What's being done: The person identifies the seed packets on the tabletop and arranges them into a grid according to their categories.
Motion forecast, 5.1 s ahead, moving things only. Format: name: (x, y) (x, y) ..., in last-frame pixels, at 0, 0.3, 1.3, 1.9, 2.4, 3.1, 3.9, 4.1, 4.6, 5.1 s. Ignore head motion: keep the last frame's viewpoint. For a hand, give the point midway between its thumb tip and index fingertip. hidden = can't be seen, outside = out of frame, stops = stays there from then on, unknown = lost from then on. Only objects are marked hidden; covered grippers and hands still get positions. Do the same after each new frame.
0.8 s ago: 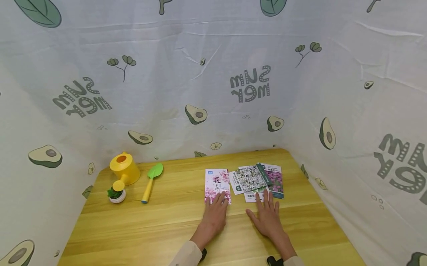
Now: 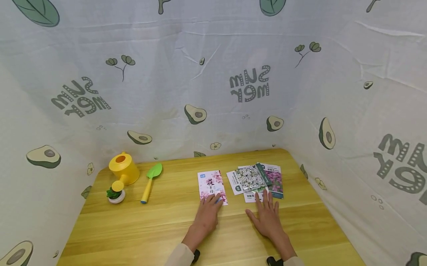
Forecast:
pink blossom seed packet: (212, 188) (210, 189) (203, 195) (203, 195) (203, 197) (199, 202) (195, 210) (195, 211) (195, 215) (194, 221)
left hand: (226, 208) (224, 208) (218, 209) (212, 199) (211, 202) (207, 206) (204, 214) (204, 216) (205, 220) (204, 226)

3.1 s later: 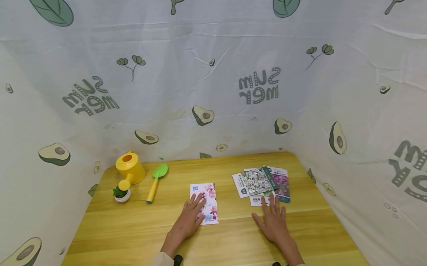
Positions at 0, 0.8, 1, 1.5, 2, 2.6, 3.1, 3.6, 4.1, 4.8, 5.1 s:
pink blossom seed packet: (204, 204) (201, 211) (200, 213) (201, 217) (200, 223) (200, 228) stops
left hand: (213, 208) (210, 216) (210, 218) (210, 222) (210, 229) (209, 233) stops
right hand: (267, 207) (267, 207) (267, 207) (267, 207) (266, 207) (266, 207) (266, 207) (267, 206) (268, 197) (264, 185) (263, 186)

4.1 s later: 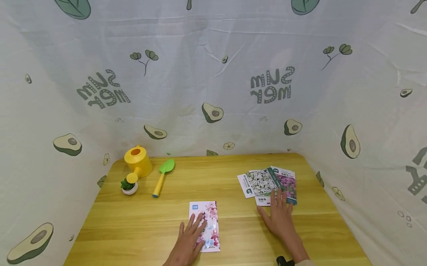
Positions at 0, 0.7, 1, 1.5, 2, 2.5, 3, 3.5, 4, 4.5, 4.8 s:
white flower seed packet: (260, 183) (260, 183) (260, 183) (257, 183) (253, 186) (251, 190) (250, 194) (248, 199) (247, 203) (246, 208) (245, 210)
right hand: (274, 199) (271, 186) (270, 187) (267, 189) (265, 191) (264, 193) (263, 195) (261, 201) (260, 206) (258, 210) (257, 212)

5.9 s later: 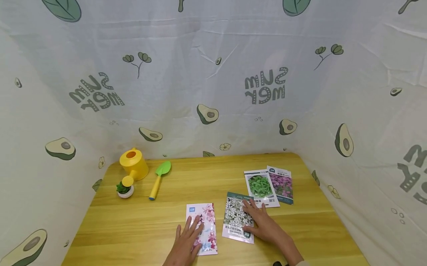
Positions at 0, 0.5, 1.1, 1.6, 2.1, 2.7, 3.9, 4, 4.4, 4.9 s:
right hand: (250, 219) (249, 221) (248, 222) (246, 223) (247, 223) (247, 224) stops

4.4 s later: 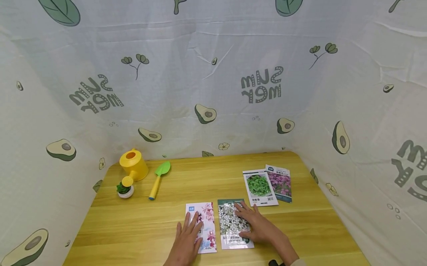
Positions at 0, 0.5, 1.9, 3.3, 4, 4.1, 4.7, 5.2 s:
green clover seed packet: (260, 187) (260, 187) (260, 187) (259, 185) (251, 179) (249, 178) (242, 176) (236, 175)
left hand: (211, 233) (211, 230) (258, 210) (264, 207) (257, 200) (255, 199) unknown
right hand: (244, 224) (245, 224) (278, 211) stops

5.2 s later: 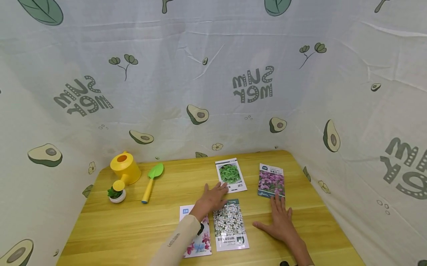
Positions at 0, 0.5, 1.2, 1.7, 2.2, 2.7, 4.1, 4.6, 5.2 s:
green clover seed packet: (230, 175) (226, 175) (221, 176) (216, 177) (210, 178) (204, 180) (194, 182) stops
left hand: (236, 196) (230, 196) (225, 196) (218, 196) (211, 196) (204, 198) (193, 201) stops

